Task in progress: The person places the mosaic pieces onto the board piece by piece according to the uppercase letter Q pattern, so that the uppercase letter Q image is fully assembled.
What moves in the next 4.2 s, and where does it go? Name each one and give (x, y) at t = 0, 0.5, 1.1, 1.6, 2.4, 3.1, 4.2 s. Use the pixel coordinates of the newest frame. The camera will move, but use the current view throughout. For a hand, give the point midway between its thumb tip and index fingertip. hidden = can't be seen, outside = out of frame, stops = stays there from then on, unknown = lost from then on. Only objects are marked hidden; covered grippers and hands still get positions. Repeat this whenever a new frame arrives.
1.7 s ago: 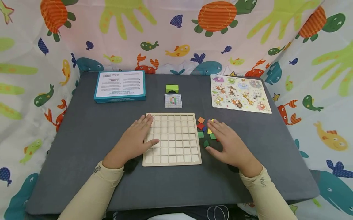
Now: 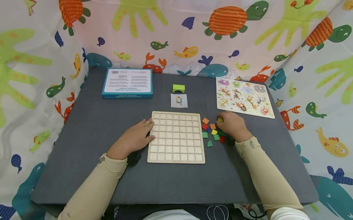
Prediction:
yellow quarter-circle tile: (220, 120) (206, 118) (173, 122) (169, 122) stops
red square tile: (205, 126) (205, 126) hidden hidden hidden (202, 125) (175, 122)
right hand: (218, 120) (205, 120) (176, 122) (172, 122) (200, 123) (201, 128) (178, 126)

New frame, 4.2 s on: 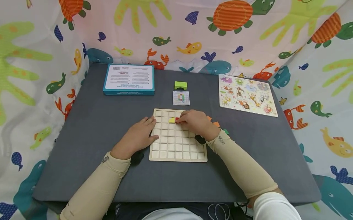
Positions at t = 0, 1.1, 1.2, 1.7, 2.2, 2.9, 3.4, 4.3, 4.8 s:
yellow quarter-circle tile: hidden (217, 130) (217, 130) (218, 129) (218, 130) (202, 128) (191, 125) (184, 121) (184, 121)
right hand: (180, 124) (217, 130) (217, 130) (217, 129) (216, 130) (203, 130) (192, 126) (187, 124) (184, 124)

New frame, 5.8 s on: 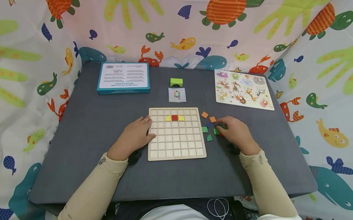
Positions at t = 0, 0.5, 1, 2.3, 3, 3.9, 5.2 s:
orange square tile: (213, 119) (211, 118) (211, 118) (176, 123) (167, 124) stops
right hand: (217, 125) (211, 121) (211, 120) (178, 125) (170, 127) (171, 130) (208, 119)

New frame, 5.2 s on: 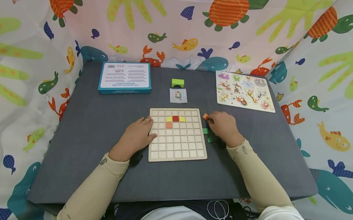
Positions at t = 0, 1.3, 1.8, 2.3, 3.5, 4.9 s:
orange square tile: (206, 116) (191, 120) (169, 131) stops
right hand: (209, 120) (192, 122) (173, 132) (171, 134) (174, 137) (225, 129)

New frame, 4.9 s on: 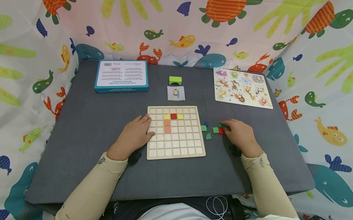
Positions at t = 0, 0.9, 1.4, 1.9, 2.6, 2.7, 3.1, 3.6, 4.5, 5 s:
green quarter-circle tile: (221, 126) (219, 123) (218, 122) (210, 121) (169, 136) stops
right hand: (223, 126) (219, 122) (218, 122) (212, 119) (171, 135) (171, 135) (169, 137) (199, 115) (220, 125) (220, 122)

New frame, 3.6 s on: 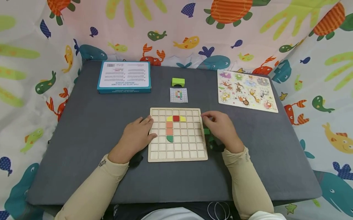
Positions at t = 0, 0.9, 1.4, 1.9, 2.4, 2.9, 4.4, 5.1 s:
red square tile: hidden hidden hidden (223, 123) (189, 135) (178, 139) stops
green square tile: (218, 134) (218, 134) (220, 130) (217, 121) (217, 121) (217, 121) (184, 125) (184, 125)
right hand: (202, 118) (223, 129) (223, 125) (223, 124) (190, 135) (179, 139) (186, 127) (208, 124)

